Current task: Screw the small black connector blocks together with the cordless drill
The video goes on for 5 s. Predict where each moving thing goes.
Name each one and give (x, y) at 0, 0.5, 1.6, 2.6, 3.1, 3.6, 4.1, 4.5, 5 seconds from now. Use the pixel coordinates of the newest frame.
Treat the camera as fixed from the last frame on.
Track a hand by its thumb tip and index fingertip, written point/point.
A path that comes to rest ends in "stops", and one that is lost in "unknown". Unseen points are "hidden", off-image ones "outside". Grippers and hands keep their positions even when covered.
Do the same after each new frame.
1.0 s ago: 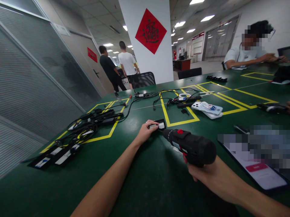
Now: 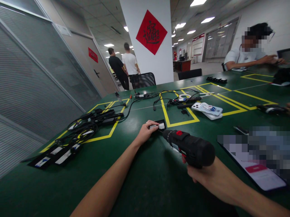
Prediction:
right hand: (191, 167)/(186, 165) (192, 169)/(192, 173) (192, 170)/(190, 172) (191, 167)/(188, 167) (192, 169)/(192, 172) (192, 169)/(187, 164) (191, 168)/(186, 164) (191, 167)/(189, 167) (192, 167)/(188, 165)

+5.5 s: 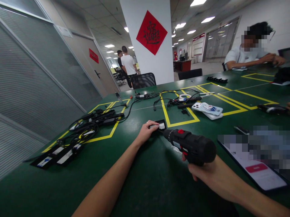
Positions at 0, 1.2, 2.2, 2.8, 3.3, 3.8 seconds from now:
black cordless drill: (192, 146) (188, 148) (196, 149) (170, 159) (175, 166) (175, 166)
left hand: (158, 126)/(159, 124) (158, 126)/(159, 125) (159, 129)/(159, 125) (160, 133)/(159, 126) stops
right hand: (191, 168)/(186, 161) (190, 171)/(183, 163) (195, 170)/(187, 160) (179, 176)/(172, 145) unknown

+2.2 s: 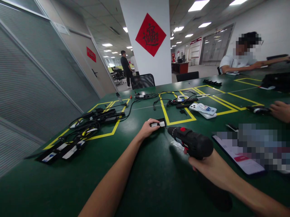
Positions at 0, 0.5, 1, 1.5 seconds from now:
black cordless drill: (193, 143) (170, 153) (174, 159) (174, 159)
right hand: (192, 157)/(185, 151) (179, 165)/(172, 140) unknown

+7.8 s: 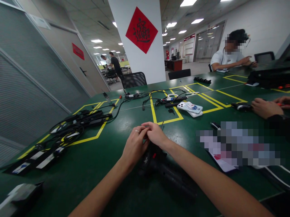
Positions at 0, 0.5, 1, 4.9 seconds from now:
right hand: (141, 127)/(140, 125) (141, 127)/(140, 124) (141, 129)/(140, 125) (136, 143)/(135, 139)

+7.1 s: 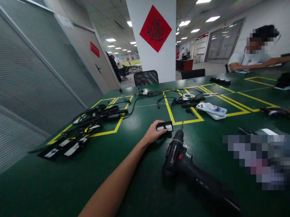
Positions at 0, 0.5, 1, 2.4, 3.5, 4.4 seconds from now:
black cordless drill: (180, 162) (180, 162) (180, 162) (224, 151) (222, 164) (217, 166)
left hand: (167, 130)/(165, 123) (167, 131)/(165, 123) (167, 130)/(166, 123) (169, 134)/(170, 130) stops

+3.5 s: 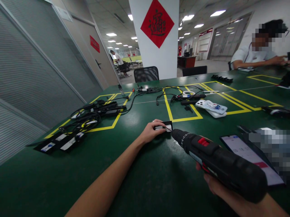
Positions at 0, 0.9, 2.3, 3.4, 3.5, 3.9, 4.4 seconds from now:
black cordless drill: (217, 163) (213, 165) (203, 166) (208, 159) (208, 159) (210, 153) (209, 155)
left hand: (165, 130)/(167, 128) (165, 130)/(167, 128) (163, 131)/(165, 122) stops
right hand: (207, 174)/(203, 141) (205, 172)/(195, 141) (191, 165)/(185, 149) unknown

